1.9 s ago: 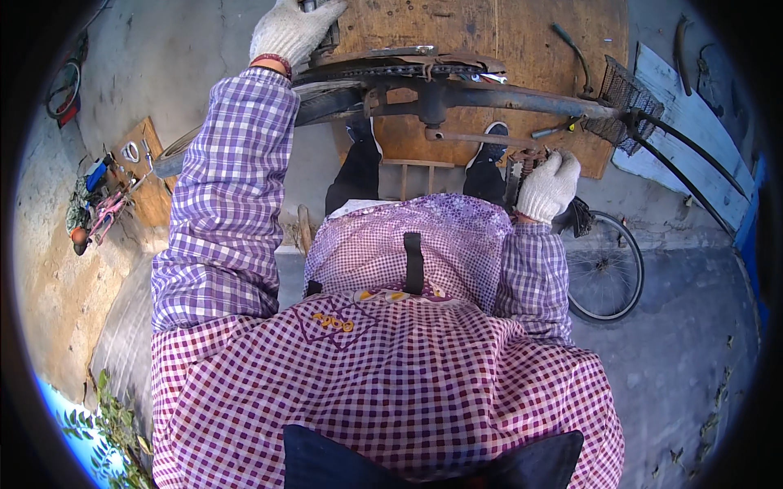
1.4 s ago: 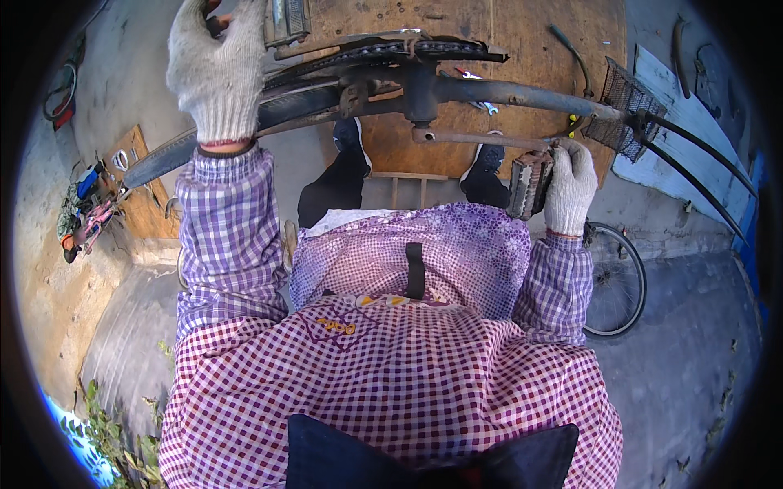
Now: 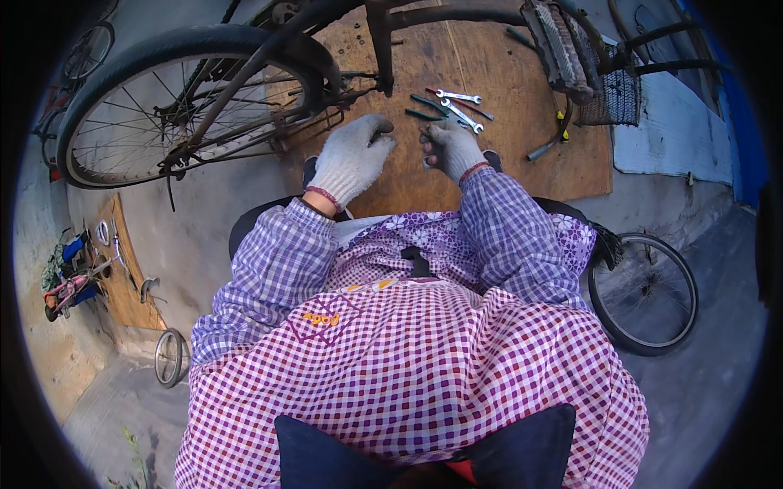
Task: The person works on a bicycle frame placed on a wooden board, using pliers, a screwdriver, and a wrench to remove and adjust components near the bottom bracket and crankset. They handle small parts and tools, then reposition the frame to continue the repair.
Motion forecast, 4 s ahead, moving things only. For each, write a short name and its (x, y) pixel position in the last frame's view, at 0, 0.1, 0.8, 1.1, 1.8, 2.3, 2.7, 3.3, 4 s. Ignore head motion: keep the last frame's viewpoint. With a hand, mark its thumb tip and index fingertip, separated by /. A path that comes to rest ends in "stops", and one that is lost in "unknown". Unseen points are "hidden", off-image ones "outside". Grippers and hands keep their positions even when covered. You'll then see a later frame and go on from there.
rusty bicycle crank with pedals: (471, 13) (471, 13) (471, 13) (471, 13) (471, 13) (471, 13) outside (321, 26) (403, 8)
small metal cotter pin: hidden hidden hidden hidden hidden (351, 75) (307, 82) hidden hidden
left hand: (389, 140)/(383, 129) (407, 152)/(400, 137) (517, 208)/(515, 177) (492, 205)/(490, 175) (353, 123)/(356, 100) (352, 100)/(352, 74) (292, 101)/(302, 87) (226, 76)/(246, 69) (250, 48)/(274, 48)
right hand: (432, 127)/(426, 127) (445, 130)/(440, 129) (551, 122)/(551, 118) (533, 118)/(532, 117) (370, 103)/(363, 108) (451, 65)/(429, 78) (595, 20)/(535, 2) (384, 37)/(409, 9) (397, 59)/(393, 44)

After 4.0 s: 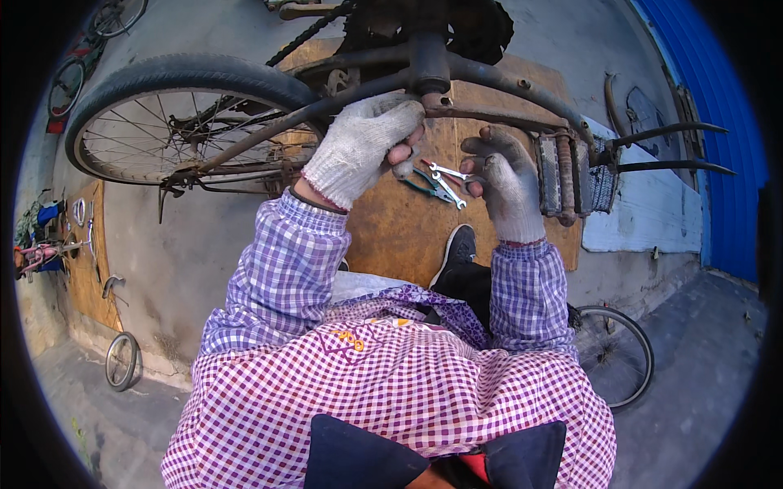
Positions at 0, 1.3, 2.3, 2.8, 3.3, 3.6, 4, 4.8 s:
rusty bicycle crank with pedals: (504, 117) (564, 188) (563, 226) (548, 210) (535, 143) (520, 129) (525, 103) (543, 119)
left hand: (415, 106)/(426, 113) (460, 175)/(467, 179) (473, 234)/(475, 211) (462, 227)/(467, 198) (454, 169)/(456, 138) (455, 153)/(449, 120) (459, 128)/(454, 102) (468, 76)/(471, 62)
right hand: (495, 154)/(485, 136) (569, 176)/(548, 167) (557, 227)/(553, 193) (560, 206)/(533, 191) (545, 133)/(523, 130) (538, 120)/(510, 113) (540, 89)/(514, 89) (555, 100)/(532, 103)

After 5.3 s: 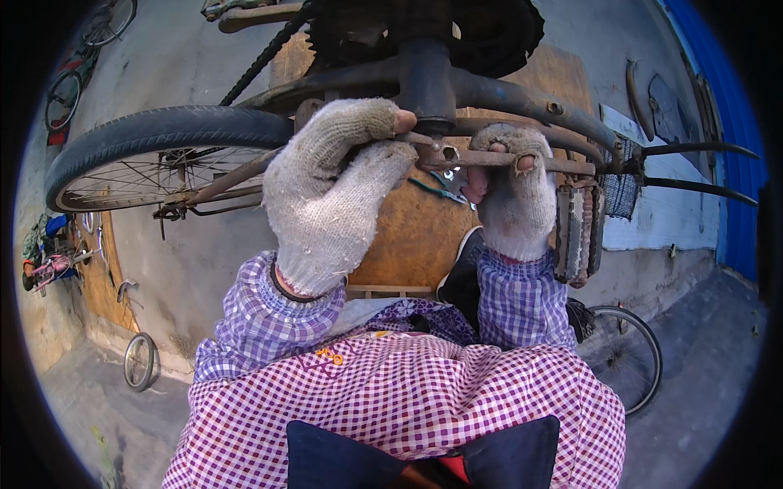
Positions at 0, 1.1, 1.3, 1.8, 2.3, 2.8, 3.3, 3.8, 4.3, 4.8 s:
rusty bicycle crank with pedals: (514, 160) (546, 221) (549, 218) (549, 216) (529, 221) (510, 223) (521, 208) (493, 137) (513, 172) (503, 210)
small metal cotter pin: (415, 138) (474, 217) (479, 216) (465, 211) (445, 213) (418, 229) (409, 202) (384, 137) (410, 184) (415, 228)
left hand: (400, 152)/(397, 117) (443, 231)/(466, 192) (450, 233)/(473, 194) (432, 225)/(457, 190) (410, 229)/(432, 194) (391, 247)/(399, 214) (380, 217)/(384, 164) (356, 144)/(358, 118) (394, 208)/(376, 157) (404, 230)/(392, 194)
right hand: (535, 161)/(493, 145) (562, 251)/(538, 190) (561, 243)/(532, 184) (554, 236)/(521, 181) (547, 240)/(507, 190) (544, 226)/(502, 183) (530, 226)/(497, 188) (504, 140)/(467, 126) (533, 197)/(488, 149) (518, 239)/(490, 184)

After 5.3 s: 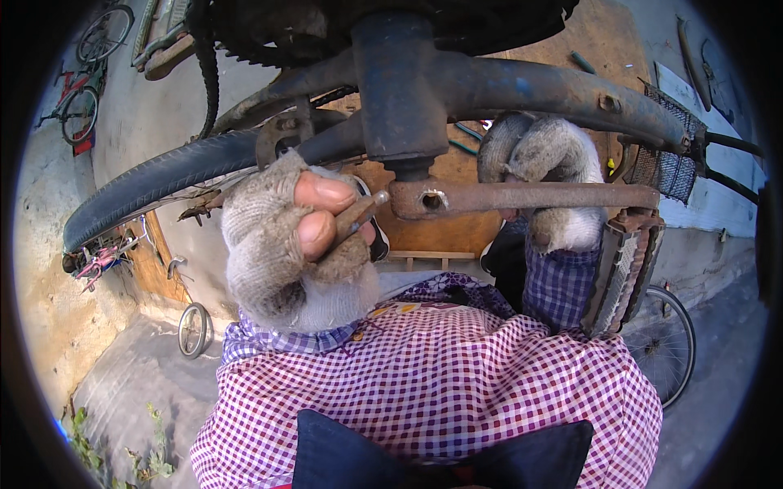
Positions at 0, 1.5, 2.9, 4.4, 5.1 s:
rusty bicycle crank with pedals: (536, 196) (542, 168) (522, 45) (457, 100) (457, 73)
small metal cotter pin: (361, 213) (401, 169) (214, 53) (213, 67) (287, 13)
left hand: (349, 239)/(309, 218) (376, 205)/(367, 166) (192, 78)/(183, 51) (202, 75)/(195, 63) (262, 23)/(261, 5)
right hand: (539, 221)/(524, 135) (554, 204)/(529, 134) (554, 43)/(518, 50) (465, 143)/(483, 120) (413, 137)/(425, 128)

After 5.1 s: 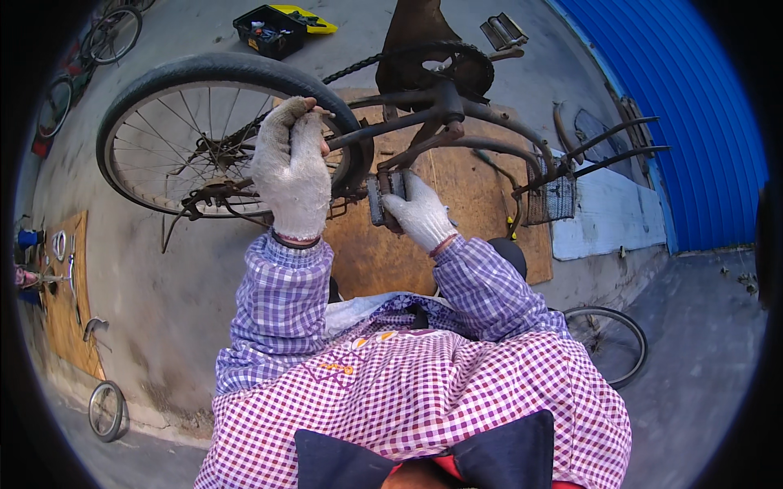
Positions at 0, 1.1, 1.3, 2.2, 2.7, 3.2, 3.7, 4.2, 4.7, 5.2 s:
rusty bicycle crank with pedals: (418, 149) (403, 147) (384, 145) (368, 158) (390, 154) (402, 156) (435, 175) (491, 198) (490, 202) (496, 203)
small metal cotter pin: (327, 114) (354, 87) hidden hidden hidden (399, 139) (415, 160) (484, 192) stops
left hand: (310, 118)/(309, 102) (345, 87)/(349, 80) (328, 59)/(335, 57) (286, 59)/(295, 54) (350, 94)/(354, 82) (382, 133)/(387, 122) (398, 160)/(401, 141) (456, 193)/(466, 170) (454, 195)/(466, 169) (452, 196)/(457, 167)
right hand: (387, 199)/(394, 191) (365, 197)/(370, 185) (343, 204)/(350, 189) (325, 224)/(337, 198) (351, 211)/(355, 192) (344, 222)/(346, 201) (370, 242)/(365, 210) (411, 260)/(402, 221) stops

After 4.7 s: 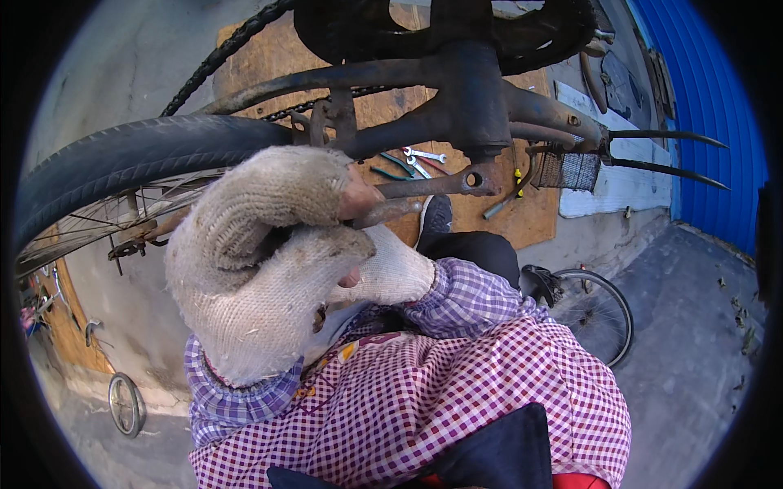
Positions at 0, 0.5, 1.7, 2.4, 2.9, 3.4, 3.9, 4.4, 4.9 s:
rusty bicycle crank with pedals: (418, 187) (426, 189) (398, 179) (360, 173) stops
small metal cotter pin: (389, 210) (389, 218) (434, 172) (414, 158) (415, 156) stops
left hand: (329, 224)/(339, 169) (328, 224)/(324, 168) (401, 179)/(400, 143) (387, 164)/(389, 129) (386, 160)/(395, 131) (390, 163)/(400, 134) (387, 161)/(397, 124) (400, 158)/(391, 122) (389, 145)/(372, 122)
right hand: (321, 296)/(296, 233) (317, 294)/(299, 235) (302, 297)/(277, 246) (297, 296)/(276, 246) (298, 298)/(276, 232) stops

